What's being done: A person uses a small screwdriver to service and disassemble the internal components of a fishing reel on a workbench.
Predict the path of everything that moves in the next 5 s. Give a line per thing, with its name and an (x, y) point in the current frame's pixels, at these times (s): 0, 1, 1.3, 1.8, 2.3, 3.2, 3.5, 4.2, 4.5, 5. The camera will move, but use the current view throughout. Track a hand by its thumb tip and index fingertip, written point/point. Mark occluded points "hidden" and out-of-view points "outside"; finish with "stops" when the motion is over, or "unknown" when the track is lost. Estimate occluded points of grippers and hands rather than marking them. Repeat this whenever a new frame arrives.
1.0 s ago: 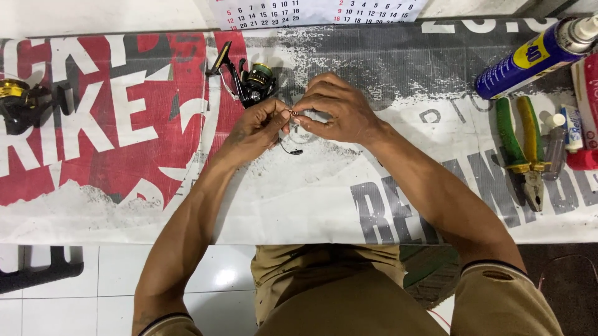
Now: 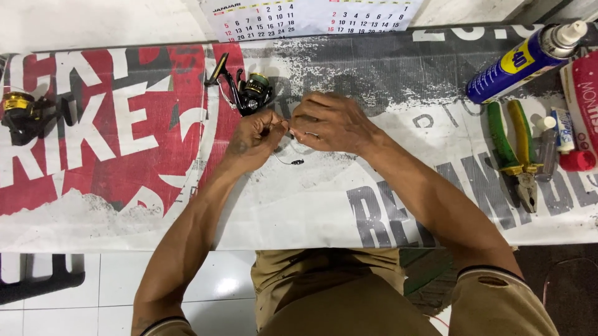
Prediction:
thin metal bail wire with roller and black end: (280, 147) (279, 141) (279, 140) (276, 139) (274, 138) (267, 136) (268, 137) (263, 133) stops
left hand: (282, 127)/(285, 131) (283, 119)/(289, 122) (284, 118)/(291, 121) (281, 116)/(288, 117) (281, 115)/(288, 116) (277, 113)/(282, 129) (285, 114)/(285, 125) (279, 111)/(281, 125) (283, 116)/(281, 132) (282, 119)/(287, 128)
right hand: (294, 125)/(301, 130) (294, 118)/(293, 112) (300, 113)/(294, 111) (291, 118)/(289, 107) (292, 119)/(288, 108) (288, 122)/(285, 113) (288, 123)/(289, 114) (303, 133)/(313, 129) (303, 138)/(313, 129) (303, 139)/(307, 132)

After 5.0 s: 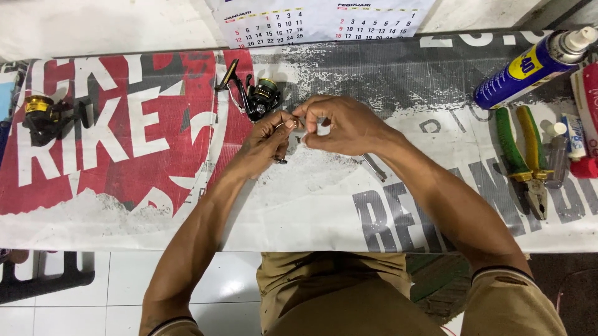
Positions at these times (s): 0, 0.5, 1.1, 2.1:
left hand: (289, 123)/(294, 132) (279, 114)/(288, 118) (282, 119)/(284, 128) (277, 116)/(288, 122)
right hand: (309, 142)/(314, 136) (342, 148)/(348, 137) (294, 126)/(292, 114) (292, 127)/(297, 105)

